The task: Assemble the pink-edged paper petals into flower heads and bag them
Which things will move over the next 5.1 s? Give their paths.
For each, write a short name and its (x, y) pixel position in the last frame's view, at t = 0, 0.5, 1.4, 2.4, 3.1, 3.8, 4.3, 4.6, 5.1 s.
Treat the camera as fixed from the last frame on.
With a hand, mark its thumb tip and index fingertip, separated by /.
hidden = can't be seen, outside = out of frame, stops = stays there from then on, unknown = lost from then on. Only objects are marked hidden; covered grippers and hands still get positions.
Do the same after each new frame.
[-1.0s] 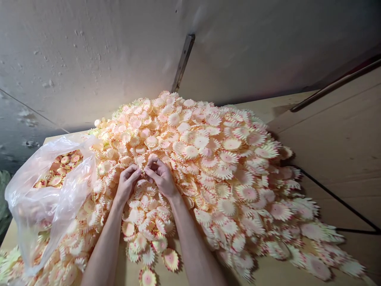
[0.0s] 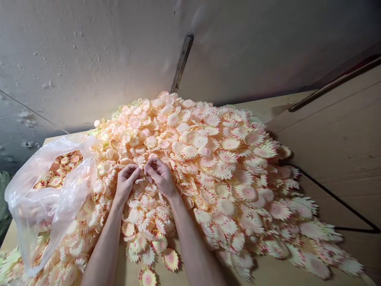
right hand: (146, 166)/(148, 167) (146, 166)/(146, 170) (143, 171)/(141, 172) stops

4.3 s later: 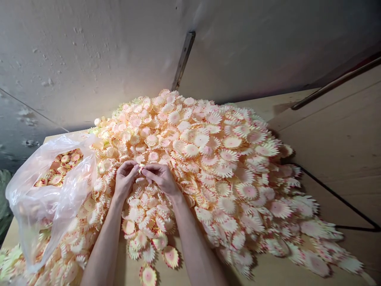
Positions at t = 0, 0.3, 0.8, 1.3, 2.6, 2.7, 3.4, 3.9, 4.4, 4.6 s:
left hand: (138, 167)/(136, 165) (138, 168)/(136, 165) (138, 168)/(136, 166) (138, 167)/(136, 166) (140, 168)/(138, 168) (140, 168)/(138, 168) (141, 168)/(138, 169) (142, 169)/(140, 171) (142, 169)/(143, 170) (143, 171)/(144, 170)

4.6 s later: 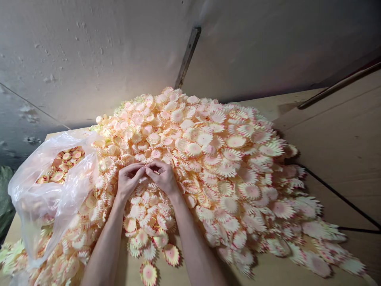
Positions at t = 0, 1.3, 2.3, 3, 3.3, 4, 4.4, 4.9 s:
left hand: (145, 169)/(146, 168) (144, 168)/(146, 170) (143, 168)/(144, 167) (130, 161)/(131, 165) (134, 162)/(130, 160) (142, 166)/(137, 165) (135, 162)/(135, 162) (137, 162)/(137, 163)
right hand: (146, 169)/(146, 171) (145, 170)/(147, 173) (145, 168)/(146, 171) (152, 174)/(152, 176) (155, 163)/(159, 167) (146, 167)/(149, 157) (146, 166)/(150, 172) (148, 161)/(152, 172)

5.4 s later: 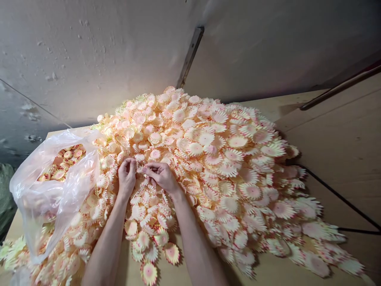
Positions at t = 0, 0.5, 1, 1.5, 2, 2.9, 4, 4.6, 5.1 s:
pink-edged paper petal stack: (142, 169) (144, 163) (144, 167) (144, 164) (145, 165) (143, 166) (166, 169) hidden hidden
left hand: (134, 160)/(135, 164) (143, 165)/(141, 159) (142, 164)/(144, 164) (146, 167)/(147, 163) (145, 166)/(143, 168) (143, 165)/(142, 170) (143, 167)/(137, 178) (150, 172)/(144, 166) (145, 166)/(143, 169)
right hand: (143, 171)/(144, 173) (149, 163)/(147, 164) (149, 165)/(149, 160) (151, 162)/(150, 161) (148, 164)/(147, 164) (145, 168)/(144, 164) (163, 154)/(165, 161) (148, 165)/(152, 163) (148, 165)/(146, 163)

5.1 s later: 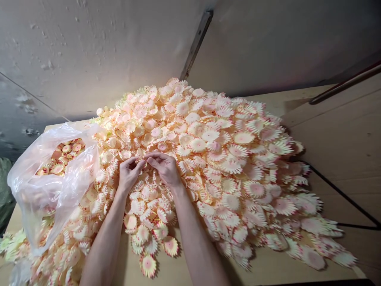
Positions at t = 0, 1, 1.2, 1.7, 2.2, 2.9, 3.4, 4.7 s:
left hand: (146, 161)/(143, 164) (146, 161)/(140, 167) (149, 162)/(142, 168) (150, 163)/(144, 168) (151, 162)/(144, 168) (150, 162)/(148, 168) (140, 157)/(137, 170) (136, 155)/(131, 167)
right hand: (149, 160)/(146, 158) (144, 164)/(142, 162) (148, 158)/(148, 158) (157, 153)/(155, 158) (161, 152)/(156, 156) (160, 150)/(158, 154) (164, 148)/(159, 157) (165, 148)/(162, 153)

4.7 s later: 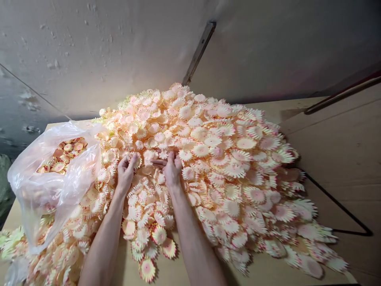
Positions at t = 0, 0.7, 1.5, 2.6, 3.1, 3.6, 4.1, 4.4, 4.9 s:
left hand: (138, 156)/(133, 167) (142, 158)/(138, 167) (149, 162)/(140, 170) (153, 163)/(144, 172) (147, 161)/(143, 161) (142, 158)/(136, 170) (151, 163)/(142, 171) (149, 162)/(142, 172) (144, 159)/(138, 170)
right hand: (167, 150)/(162, 154) (145, 163)/(149, 160) (150, 158)/(149, 157) (153, 153)/(154, 161) (155, 153)/(158, 156) (144, 164)/(147, 155) (151, 160)/(149, 159) (154, 156)/(154, 155) (155, 154)/(154, 155)

